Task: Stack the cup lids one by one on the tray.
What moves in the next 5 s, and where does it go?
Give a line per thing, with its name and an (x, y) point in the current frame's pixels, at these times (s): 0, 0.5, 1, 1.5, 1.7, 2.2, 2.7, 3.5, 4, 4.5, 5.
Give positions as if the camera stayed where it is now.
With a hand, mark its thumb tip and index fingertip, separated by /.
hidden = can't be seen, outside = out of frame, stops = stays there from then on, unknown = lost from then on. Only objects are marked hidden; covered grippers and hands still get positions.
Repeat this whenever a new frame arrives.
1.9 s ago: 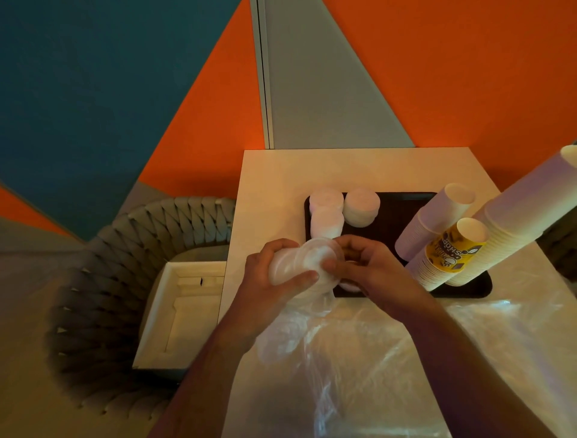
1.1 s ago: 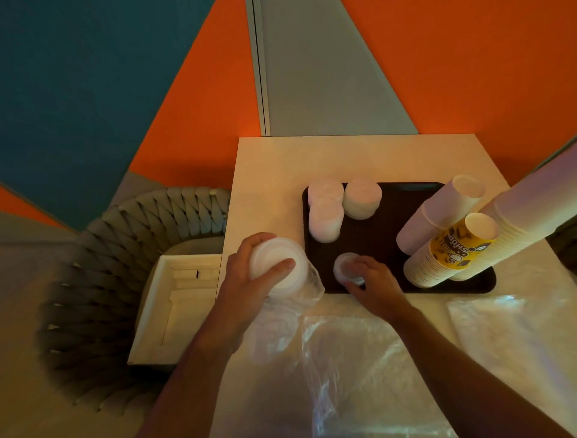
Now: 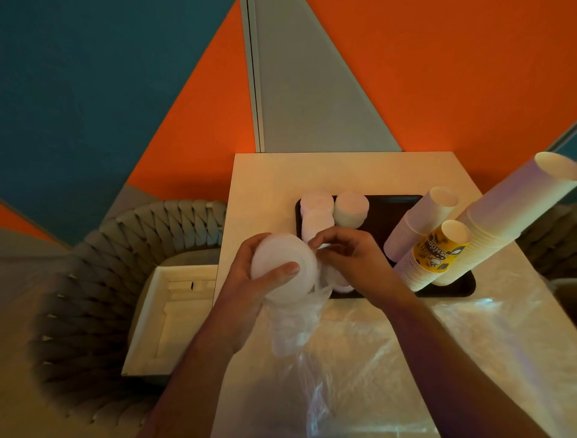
stack of white cup lids: (283, 267) (282, 262) (285, 265) (278, 258) (282, 261) (279, 268) (275, 268) (288, 269) (283, 272) (276, 276) (271, 278)
clear plastic lid wrapper: (294, 321) (283, 329) (275, 328) (276, 320) (281, 323) (277, 328) (275, 330) (282, 334) (279, 337) (272, 344) (268, 345)
white cup lid: hidden hidden hidden (297, 247) (313, 238) (343, 260) (341, 275) (338, 275) (338, 275) (338, 275) hidden
white cup lid: hidden hidden hidden hidden hidden hidden hidden hidden (297, 261) (354, 242) (341, 275)
left hand: (298, 271)/(277, 234) (294, 262)/(271, 234) (304, 259)/(280, 234) (299, 248)/(279, 230) (300, 248)/(282, 230) (284, 256)/(273, 238) (280, 256)/(269, 240) (298, 256)/(285, 237) (300, 255)/(283, 236) (286, 270)/(274, 248) (280, 271)/(266, 249)
right hand: (320, 252)/(311, 246) (308, 280)/(297, 278) (311, 254)/(312, 253) (307, 251)/(303, 246) (323, 244)/(316, 241) (352, 267)/(344, 259) (343, 291)/(338, 274) (309, 251)/(308, 250) (304, 266)/(303, 249) (359, 245)/(350, 237) (340, 298)/(340, 278)

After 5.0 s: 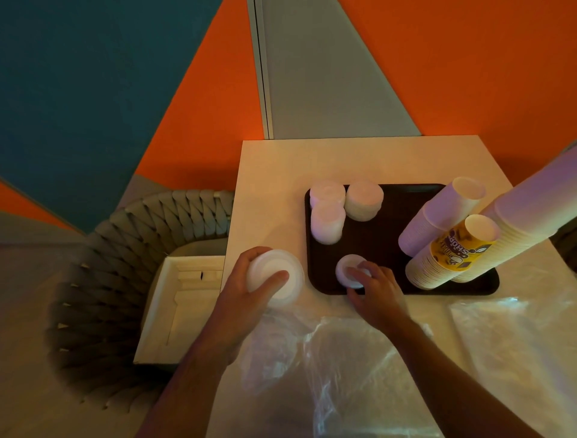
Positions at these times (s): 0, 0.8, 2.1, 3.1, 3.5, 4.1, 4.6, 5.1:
stack of white cup lids: (275, 277) (287, 272) (284, 268) (292, 272) (292, 273) (283, 275) (286, 275) (291, 275)
clear plastic lid wrapper: (271, 348) (280, 344) (279, 335) (282, 342) stops
white cup lid: hidden hidden (354, 265) (345, 278) (345, 278) (345, 278) hidden hidden
white cup lid: hidden hidden hidden hidden (306, 260) (357, 242) (348, 267) hidden
left hand: (285, 270)/(270, 246) (301, 265)/(285, 240) (293, 258)/(282, 237) (305, 264)/(291, 238) (310, 265)/(291, 238) (294, 267)/(282, 242) (297, 266)/(284, 243) (303, 268)/(291, 245)
right hand: (350, 294)/(350, 273) (307, 256)/(306, 252) (357, 283)/(351, 265) (310, 255)/(309, 249) (316, 247)/(315, 240) (366, 249)/(354, 236) (345, 284)/(345, 262) (315, 254)/(309, 246)

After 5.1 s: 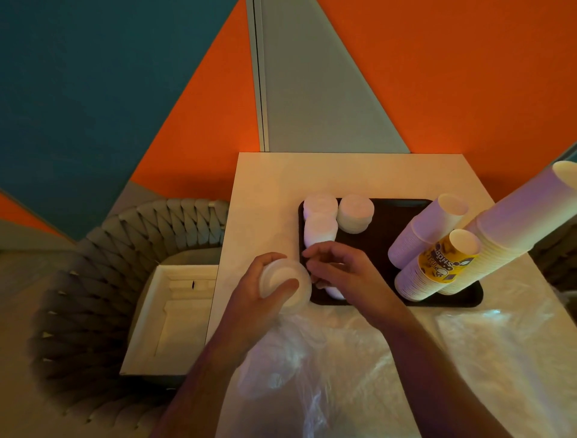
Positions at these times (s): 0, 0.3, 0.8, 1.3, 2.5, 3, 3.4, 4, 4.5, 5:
white cup lid: hidden hidden (300, 267) (347, 257) hidden hidden (339, 279) hidden hidden hidden
white cup lid: hidden hidden hidden hidden hidden (302, 267) (343, 259) (339, 277) stops
left hand: (297, 277)/(286, 255) (302, 276)/(291, 256) (303, 273)/(287, 251) (288, 279)/(279, 258) (298, 279)/(285, 254) (297, 277)/(284, 254) (284, 276)/(278, 255) (286, 274)/(281, 255) (295, 271)/(285, 250) (295, 277)/(284, 252)
right hand: (308, 264)/(303, 256) (306, 270)/(305, 269) (312, 266)/(307, 262) (350, 268)/(342, 254) (302, 269)/(300, 268) (312, 263)/(307, 256) (347, 269)/(338, 256) (334, 273)/(335, 257) (300, 267)/(298, 265) (311, 261)/(313, 254)

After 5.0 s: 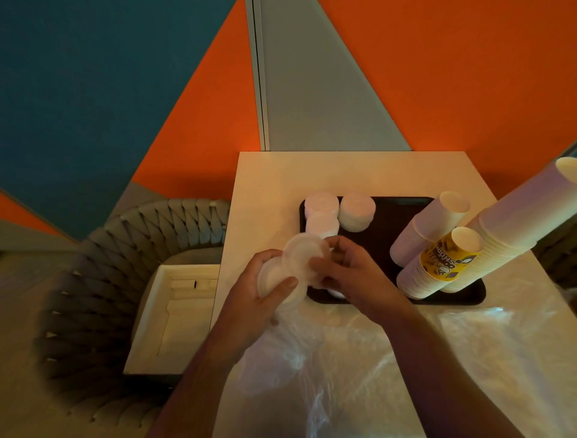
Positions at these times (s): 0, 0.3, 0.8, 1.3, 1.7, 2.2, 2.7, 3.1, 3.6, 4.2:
white cup lid: (307, 258) (345, 241) (341, 275) (341, 276) (342, 277) (342, 278) hidden hidden hidden hidden
white cup lid: hidden hidden hidden hidden hidden (336, 244) (341, 273) (340, 276) hidden hidden
left hand: (296, 276)/(285, 251) (286, 278)/(282, 256) (284, 277)/(279, 256) (294, 274)/(290, 255) (303, 280)/(291, 255) (292, 282)/(287, 254) (281, 281)/(272, 254) (286, 281)/(279, 251) (293, 282)/(286, 253) (295, 289)/(284, 257)
right hand: (313, 259)/(314, 253) (354, 247)/(345, 238) (335, 285)/(341, 268) (301, 273)/(297, 267) (310, 269)/(311, 272) (339, 244)/(335, 241) (339, 293)/(342, 269) (332, 277)/(330, 260) (303, 272)/(301, 272) (322, 258)/(321, 252)

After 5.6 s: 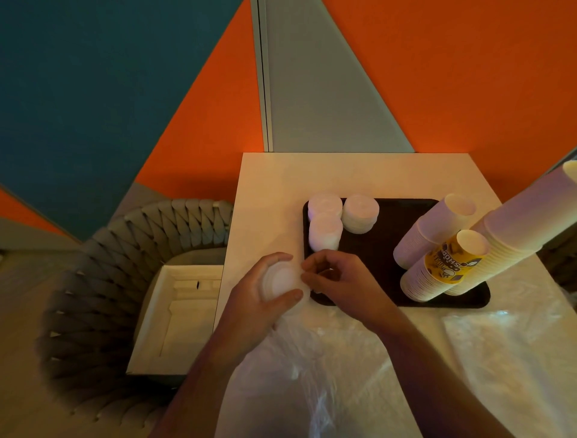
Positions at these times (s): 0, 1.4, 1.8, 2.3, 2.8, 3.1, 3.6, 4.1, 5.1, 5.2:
stack of white cup lids: (284, 284) (281, 283) (282, 280) (283, 278) (283, 275) (281, 267) (285, 271) (285, 273) (310, 276) (312, 279)
clear plastic lid wrapper: (279, 355) (279, 347) (281, 333) (287, 329) (289, 334) (298, 326) (292, 329) (291, 329) (282, 339) (280, 343)
white cup lid: hidden hidden hidden hidden (297, 270) (310, 261) (360, 242) (342, 272) hidden hidden
left hand: (302, 287)/(293, 254) (289, 286)/(283, 253) (290, 281)/(276, 244) (294, 280)/(288, 245) (299, 276)/(288, 246) (290, 265)/(284, 234) (275, 270)/(277, 243) (278, 269)/(278, 243) (292, 275)/(293, 263) (294, 277)/(297, 263)
right hand: (303, 274)/(302, 269) (336, 287)/(340, 265) (309, 274)/(308, 259) (307, 265)/(306, 259) (309, 264)/(316, 257) (323, 259)/(322, 250) (365, 246)/(358, 234) (338, 291)/(339, 269) (319, 255)/(302, 264) (322, 255)/(301, 265)

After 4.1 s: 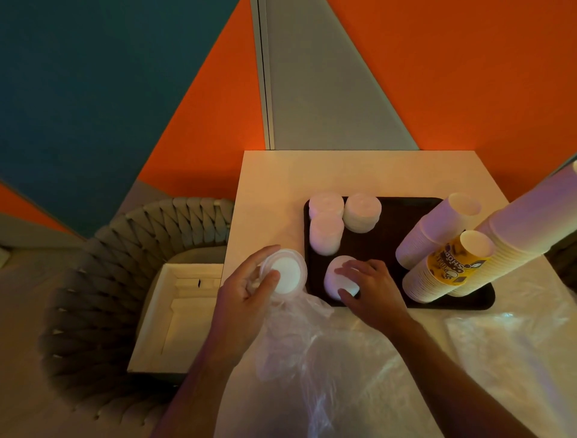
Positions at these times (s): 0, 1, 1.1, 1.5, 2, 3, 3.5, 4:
stack of white cup lids: (283, 274) (308, 277) (310, 281) (314, 286) (348, 265) hidden hidden hidden
clear plastic lid wrapper: (288, 331) (279, 342) (277, 345) (278, 337) (278, 327) (281, 324) (283, 318) (290, 273)
short stack of white cup lids: (342, 278) (342, 278) (342, 278) (342, 278) (342, 276) (357, 239) stops
left hand: (275, 270)/(276, 244) (289, 277)/(291, 264) (291, 278)/(294, 264) (292, 279)/(297, 260) (276, 276)/(284, 266) (279, 275)/(286, 266) (279, 278)/(289, 264) (258, 252)/(248, 233)
right hand: (339, 291)/(339, 269) (318, 256)/(301, 265) (320, 256)/(300, 266) (320, 276)/(303, 276) (332, 278)/(346, 262) (362, 258)/(362, 230) (366, 252)/(365, 222) (330, 289)/(303, 289)

